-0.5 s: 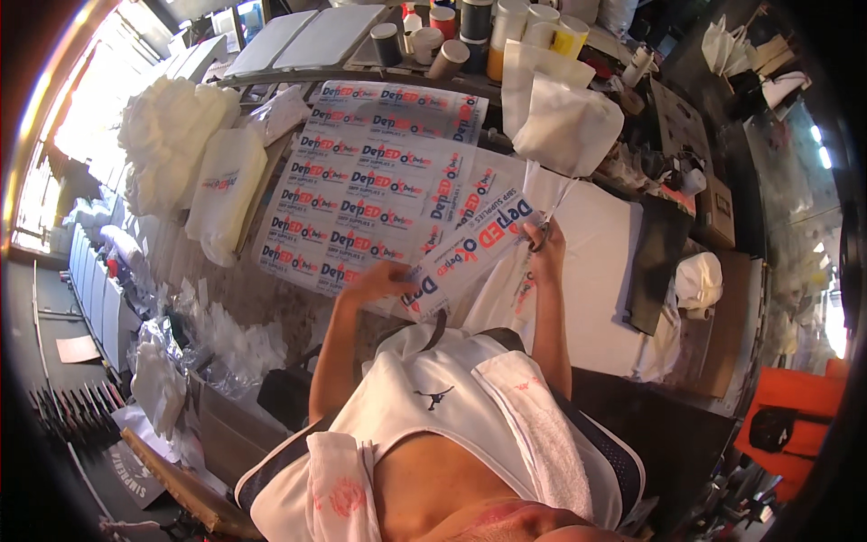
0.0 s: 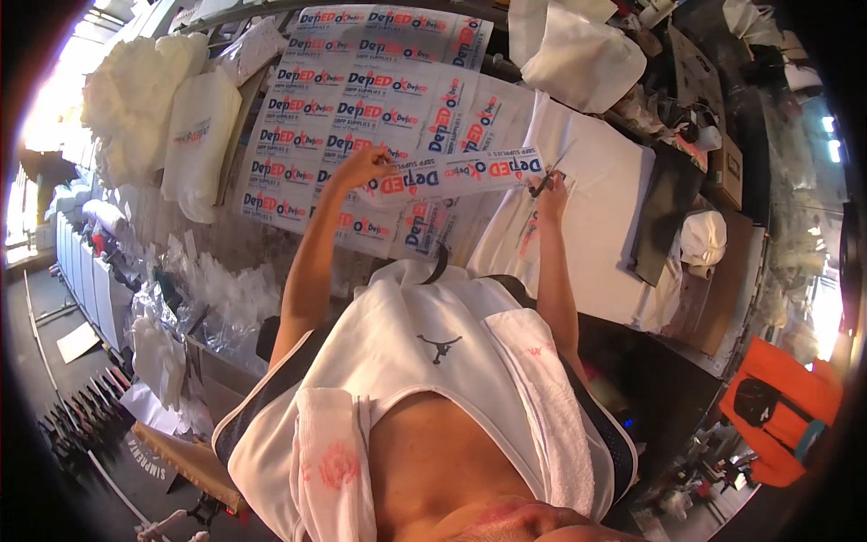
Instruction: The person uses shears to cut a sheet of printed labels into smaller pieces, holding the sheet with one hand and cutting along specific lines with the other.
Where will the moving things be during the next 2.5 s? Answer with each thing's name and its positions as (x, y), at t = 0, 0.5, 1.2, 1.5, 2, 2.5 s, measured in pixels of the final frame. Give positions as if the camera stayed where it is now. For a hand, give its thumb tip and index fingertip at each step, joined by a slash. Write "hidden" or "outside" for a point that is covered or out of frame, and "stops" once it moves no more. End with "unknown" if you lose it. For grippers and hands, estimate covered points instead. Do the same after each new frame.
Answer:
strip of printed labels: (454, 173) (447, 178) (428, 178) (434, 180) (431, 176) (432, 170)
black-handled shears: (550, 175) (553, 198) (476, 228) (489, 220) (495, 208) (492, 196)
left hand: (394, 174)/(387, 169) (382, 177)/(375, 169) (414, 200)/(421, 200) (418, 203)/(425, 202) (423, 198)/(431, 200) (431, 192)/(440, 196)
right hand: (531, 177)/(542, 169) (540, 191)/(542, 192) (480, 222)/(464, 235) (498, 217)/(475, 228) (505, 208)/(481, 211) (499, 197)/(477, 201)

